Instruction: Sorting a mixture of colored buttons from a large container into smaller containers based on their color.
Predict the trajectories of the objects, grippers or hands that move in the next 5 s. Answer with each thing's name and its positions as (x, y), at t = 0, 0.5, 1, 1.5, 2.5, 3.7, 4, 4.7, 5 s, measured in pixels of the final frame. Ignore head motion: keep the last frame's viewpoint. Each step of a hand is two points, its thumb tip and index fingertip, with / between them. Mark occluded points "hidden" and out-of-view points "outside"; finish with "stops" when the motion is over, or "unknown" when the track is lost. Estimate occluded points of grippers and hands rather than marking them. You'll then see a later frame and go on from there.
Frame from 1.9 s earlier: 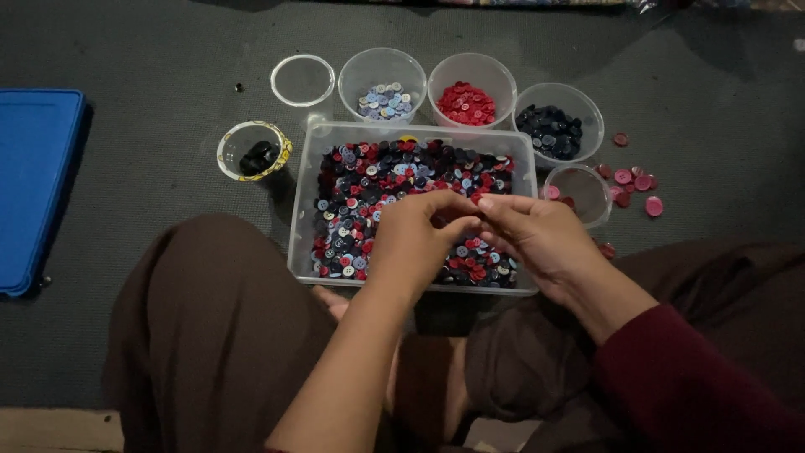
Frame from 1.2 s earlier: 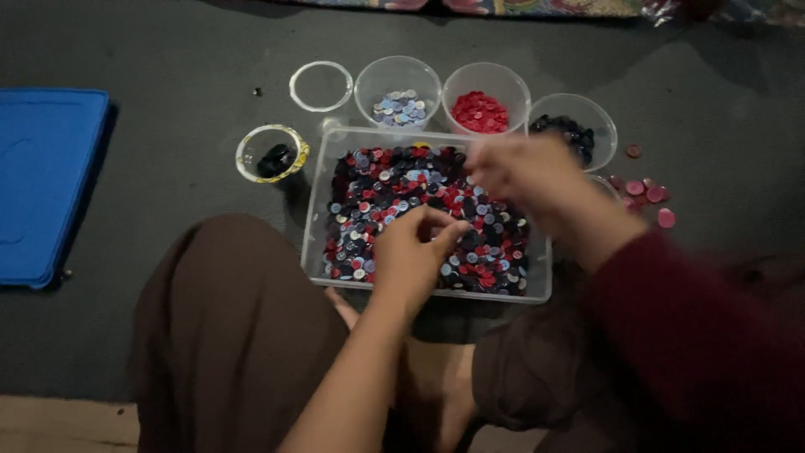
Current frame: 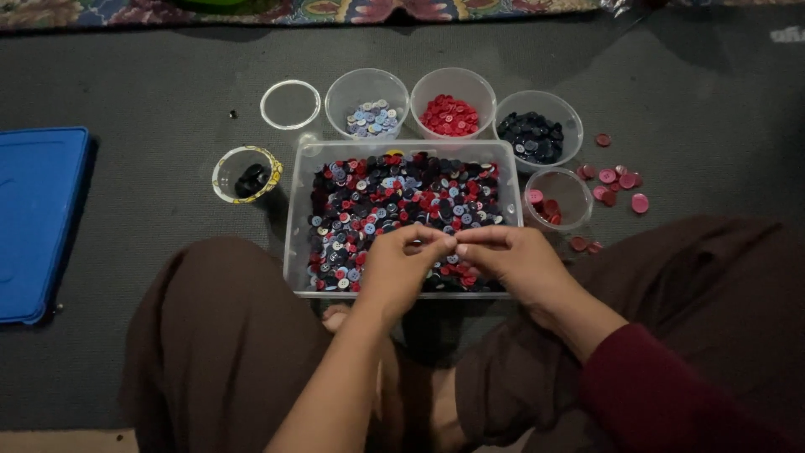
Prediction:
dark navy button: (453, 237) (466, 206) (485, 166) hidden hidden hidden hidden hidden hidden
light blue button: hidden hidden hidden hidden hidden (464, 201) (470, 208) (411, 157) hidden
left hand: (450, 248)/(448, 243) (467, 210)/(461, 204) (486, 180)/(473, 171) (423, 262)/(424, 258) (424, 244)/(422, 239) (464, 207)/(461, 204) (476, 213)/(469, 208) (414, 167)/(409, 167) (401, 156)/(386, 151)
right hand: (458, 254)/(459, 238) (463, 260)/(457, 244) (465, 267)/(467, 266) (458, 282)/(453, 276) (449, 268)/(444, 249) (486, 195)/(483, 189) (478, 206)/(477, 198) (481, 202)/(473, 198) (475, 189)/(470, 194)

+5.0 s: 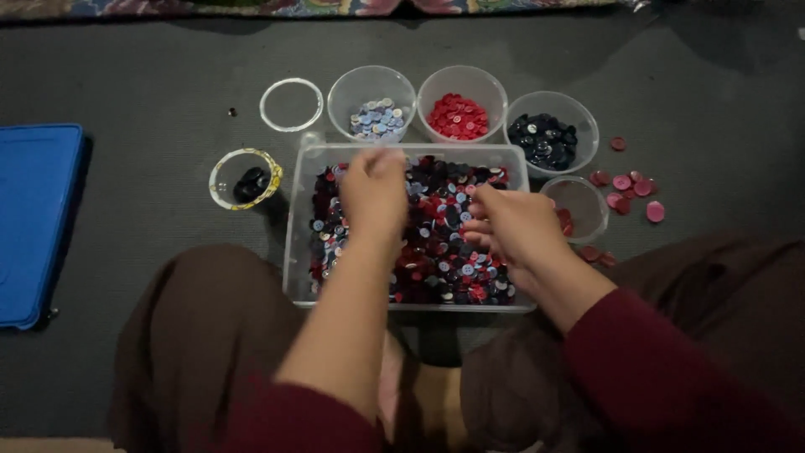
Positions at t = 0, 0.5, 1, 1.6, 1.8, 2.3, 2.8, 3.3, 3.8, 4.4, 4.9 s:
dark navy button: hidden hidden (448, 215) (465, 208) (481, 197) hidden hidden hidden hidden hidden hidden
dark navy button: hidden hidden hidden hidden (464, 204) (468, 207) (475, 214) (538, 136) hidden hidden hidden
dark navy button: hidden hidden hidden hidden hidden hidden hidden hidden hidden (444, 262) (454, 243)
left hand: (400, 159)/(384, 153) (419, 254)/(420, 250) (443, 227)/(439, 217) (456, 216)/(449, 203) (462, 215)/(455, 206) (467, 218)/(456, 214) (474, 227)/(462, 221) (461, 216)/(456, 216) (458, 169)/(448, 165) (439, 260)/(440, 254) (448, 255)/(450, 249)
right hand: (477, 195)/(471, 199) (471, 125)/(471, 125) (447, 228)/(450, 215) (473, 216)/(475, 205) (481, 205)/(483, 189) (535, 157)/(547, 133) (489, 211)/(486, 198) (538, 151)/(544, 128) (472, 242)/(463, 220) (458, 275)/(456, 268) (464, 252)/(462, 243)

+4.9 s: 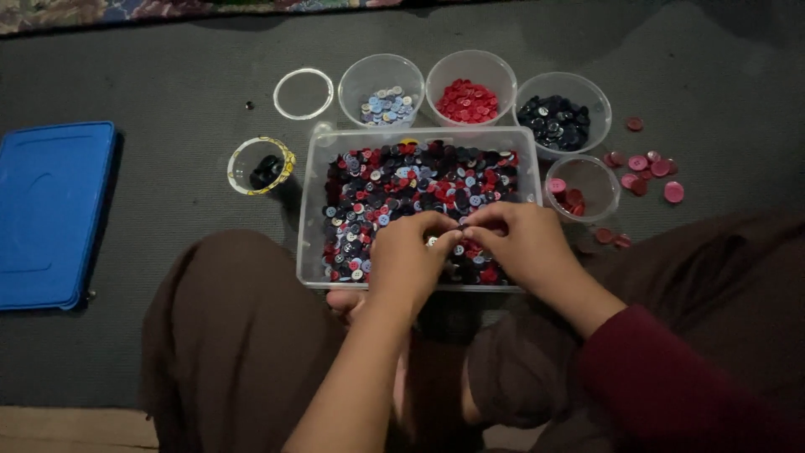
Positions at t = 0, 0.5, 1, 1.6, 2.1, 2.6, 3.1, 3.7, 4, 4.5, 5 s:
dark navy button: (462, 226) (462, 201) (460, 199) (506, 148) hidden hidden hidden hidden hidden hidden hidden
red button: hidden hidden hidden hidden (487, 189) (461, 194) (463, 196) (467, 119) (469, 79) hidden hidden
left hand: (455, 238)/(457, 233) (458, 213)/(459, 207) (460, 219)/(456, 211) (503, 159)/(493, 154) (467, 211)/(462, 200) (465, 214)/(459, 202) (462, 206)/(457, 203) (460, 186)/(458, 195) (473, 92)/(463, 92) (429, 258)/(429, 250) (432, 227)/(433, 228)
right hand: (472, 235)/(470, 227) (473, 206)/(476, 184) (471, 211)/(474, 186) (490, 245)/(478, 232) (492, 194)/(501, 171) (474, 200)/(476, 172) (482, 200)/(475, 174) (503, 183)/(497, 163) (485, 230)/(481, 205) (460, 270)/(458, 250) (467, 231)/(467, 220)

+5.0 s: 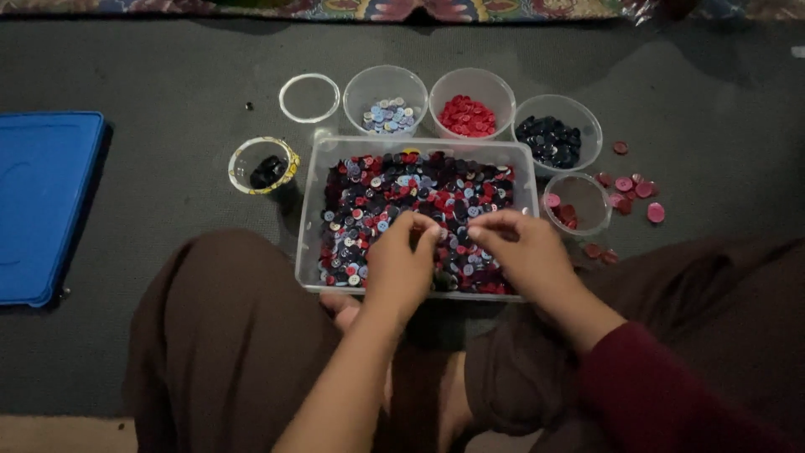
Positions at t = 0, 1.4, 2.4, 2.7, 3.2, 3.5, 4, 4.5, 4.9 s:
red button: (472, 226) (479, 199) (480, 121) hidden hidden hidden hidden hidden hidden
light blue button: hidden hidden hidden hidden (465, 207) (474, 190) (481, 201) (479, 226) (467, 222)
left hand: (436, 233)/(436, 234) (437, 198)/(428, 189) (445, 230)/(431, 215) (431, 257)/(417, 239) (439, 229)/(436, 221) (471, 205)/(461, 191) (475, 212)/(470, 198) (443, 235)/(443, 230) (410, 218)/(412, 224)
right hand: (469, 238)/(469, 228) (481, 204)/(481, 197) (487, 130)/(491, 122) (464, 187)/(456, 174) (465, 214)/(468, 207) (483, 193)/(487, 190) (485, 201)/(479, 201) (485, 231)/(487, 231) (473, 230)/(471, 231)

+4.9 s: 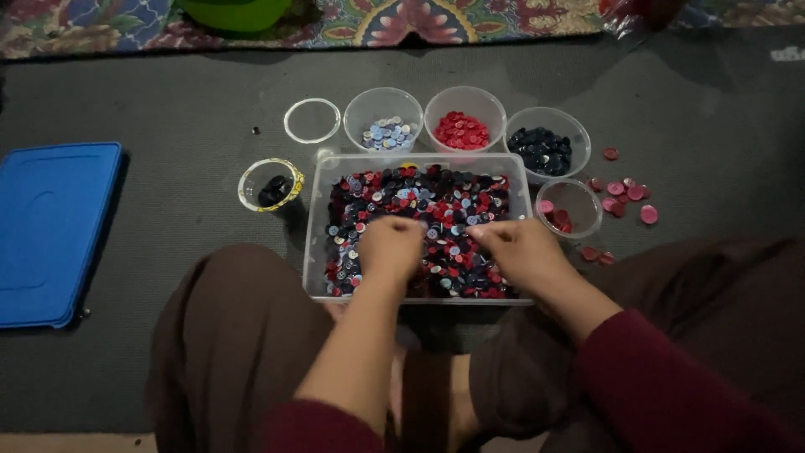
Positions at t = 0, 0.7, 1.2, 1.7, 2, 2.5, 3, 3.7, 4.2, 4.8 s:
dark navy button: hidden hidden hidden (426, 254) (442, 243) (448, 250) (447, 248) (452, 248) (534, 139) hidden
left hand: (415, 227)/(418, 233) (406, 255)/(400, 248) (417, 266)/(416, 267) (423, 262)/(423, 256) (439, 257)/(436, 245) (440, 258)/(438, 249) (445, 256)/(441, 242) (455, 261)/(447, 252) (444, 237)/(440, 235) (458, 193)/(451, 194)
right hand: (475, 236)/(474, 237) (417, 143)/(418, 135) (453, 284)/(453, 257) (461, 268)/(460, 250) (464, 259)/(464, 236) (457, 261)/(455, 239) (455, 258)/(449, 238) (460, 255)/(463, 247) (543, 142)/(533, 141) (480, 284)/(481, 273)

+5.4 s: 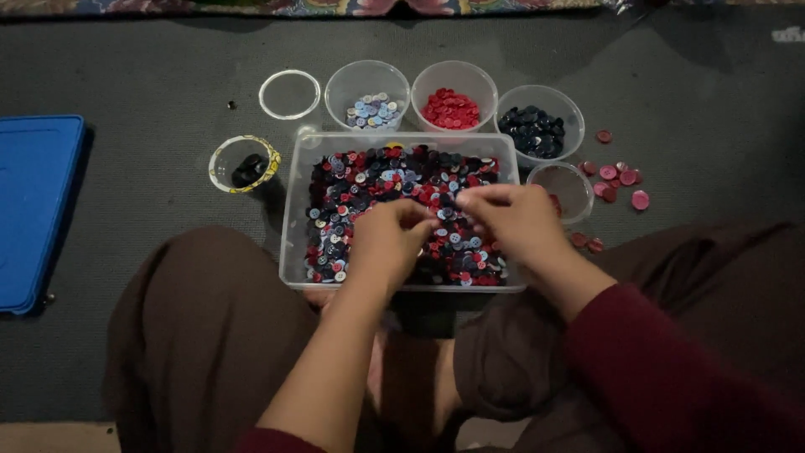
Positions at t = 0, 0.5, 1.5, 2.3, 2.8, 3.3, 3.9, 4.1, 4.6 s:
dark navy button: (457, 198) (524, 144) hidden hidden hidden hidden hidden hidden hidden
dark navy button: hidden hidden hidden (472, 205) (526, 123) hidden hidden hidden hidden
left hand: (430, 231)/(431, 225) (441, 220)/(436, 209) (424, 218)/(425, 210) (461, 204)/(463, 196) (467, 213)/(460, 202) (501, 160)/(492, 160) (443, 187)/(449, 184) (444, 189)/(445, 190) (436, 202)/(442, 205)
right hand: (461, 203)/(461, 196) (524, 144)/(522, 137) (478, 224)/(474, 218) (477, 212)/(474, 205) (528, 133)/(529, 124) (506, 192)/(507, 168) (478, 239)/(474, 227) (476, 236)/(472, 221) (467, 219)/(471, 209)

